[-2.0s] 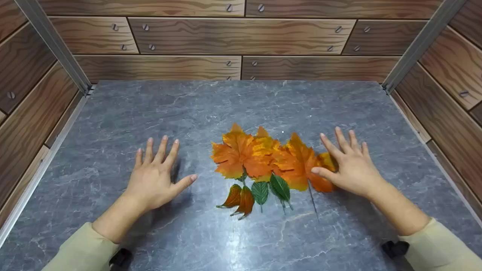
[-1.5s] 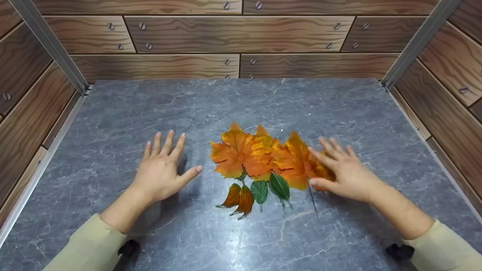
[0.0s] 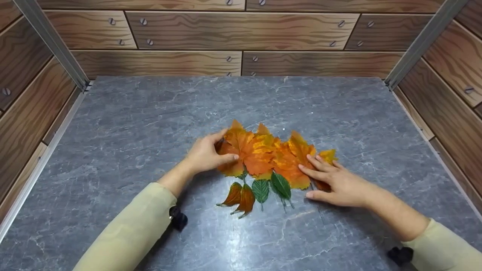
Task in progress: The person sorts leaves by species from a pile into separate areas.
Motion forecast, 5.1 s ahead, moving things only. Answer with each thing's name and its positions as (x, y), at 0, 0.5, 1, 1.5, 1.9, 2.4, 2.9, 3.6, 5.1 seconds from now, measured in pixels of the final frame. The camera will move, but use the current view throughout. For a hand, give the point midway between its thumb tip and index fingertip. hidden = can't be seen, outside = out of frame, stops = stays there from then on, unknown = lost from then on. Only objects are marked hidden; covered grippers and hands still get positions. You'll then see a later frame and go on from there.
orange maple leaf: (242, 151) (244, 149) (242, 148) (237, 140) (229, 121) (186, 96) (167, 101) (170, 112) (166, 112)
left hand: (240, 145) (241, 149) (241, 150) (243, 145) (231, 127) (190, 104) (171, 107) (174, 118) (179, 106)

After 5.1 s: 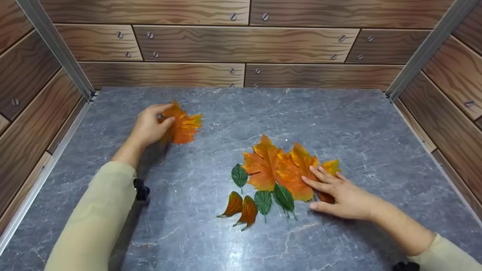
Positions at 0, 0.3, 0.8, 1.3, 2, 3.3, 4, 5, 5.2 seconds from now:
orange maple leaf: (267, 166) (267, 166) (267, 166) (267, 166) (270, 165) (275, 157) (263, 134) (221, 115) (221, 121)
left hand: (183, 116) (215, 122) (254, 145) (263, 154) (272, 156) (278, 156) (264, 137) (220, 118) (222, 124)

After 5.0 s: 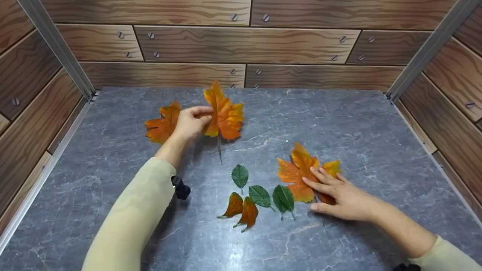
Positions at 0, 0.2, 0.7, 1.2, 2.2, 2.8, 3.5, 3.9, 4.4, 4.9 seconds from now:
orange maple leaf: (221, 115) (222, 121) (226, 127) stops
left hand: (221, 118) (223, 124) (227, 130) (229, 131) (219, 134) (227, 153) unknown

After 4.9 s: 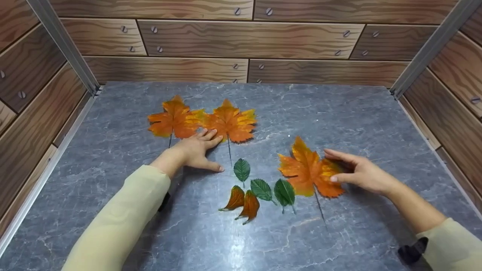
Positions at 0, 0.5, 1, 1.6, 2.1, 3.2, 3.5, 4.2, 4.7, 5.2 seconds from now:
orange maple leaf: (310, 170) (310, 171) (310, 169) (315, 165) (323, 154) (319, 112) (307, 109) (286, 109) (281, 116) (279, 119)
right hand: (331, 167) (328, 172) (327, 175) (332, 175) (340, 165) (345, 107) (329, 105) (306, 109) (300, 118) (298, 122)

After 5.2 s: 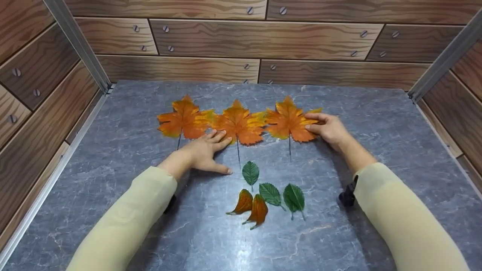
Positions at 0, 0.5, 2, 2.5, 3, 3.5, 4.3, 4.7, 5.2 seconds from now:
small green oval leaf: (294, 197) (294, 197) (294, 197) (294, 197) (294, 196) (296, 195) (296, 195) (295, 194) (306, 180)
right hand: (310, 125) (309, 127) (308, 171) (301, 190) (300, 194) (300, 194) (300, 194) (300, 191) (312, 177)

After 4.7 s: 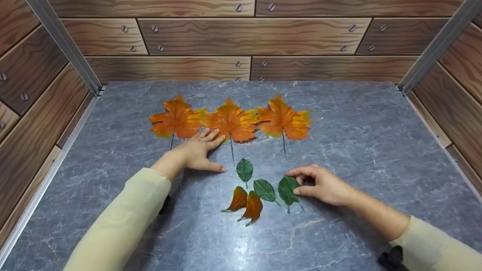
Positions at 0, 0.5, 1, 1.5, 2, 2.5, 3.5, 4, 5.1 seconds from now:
small green oval leaf: (289, 189) (300, 175) (316, 160) (325, 158) (327, 158) stops
right hand: (294, 186) (306, 171) (327, 162) (333, 159) (335, 158) (337, 155) (292, 187) stops

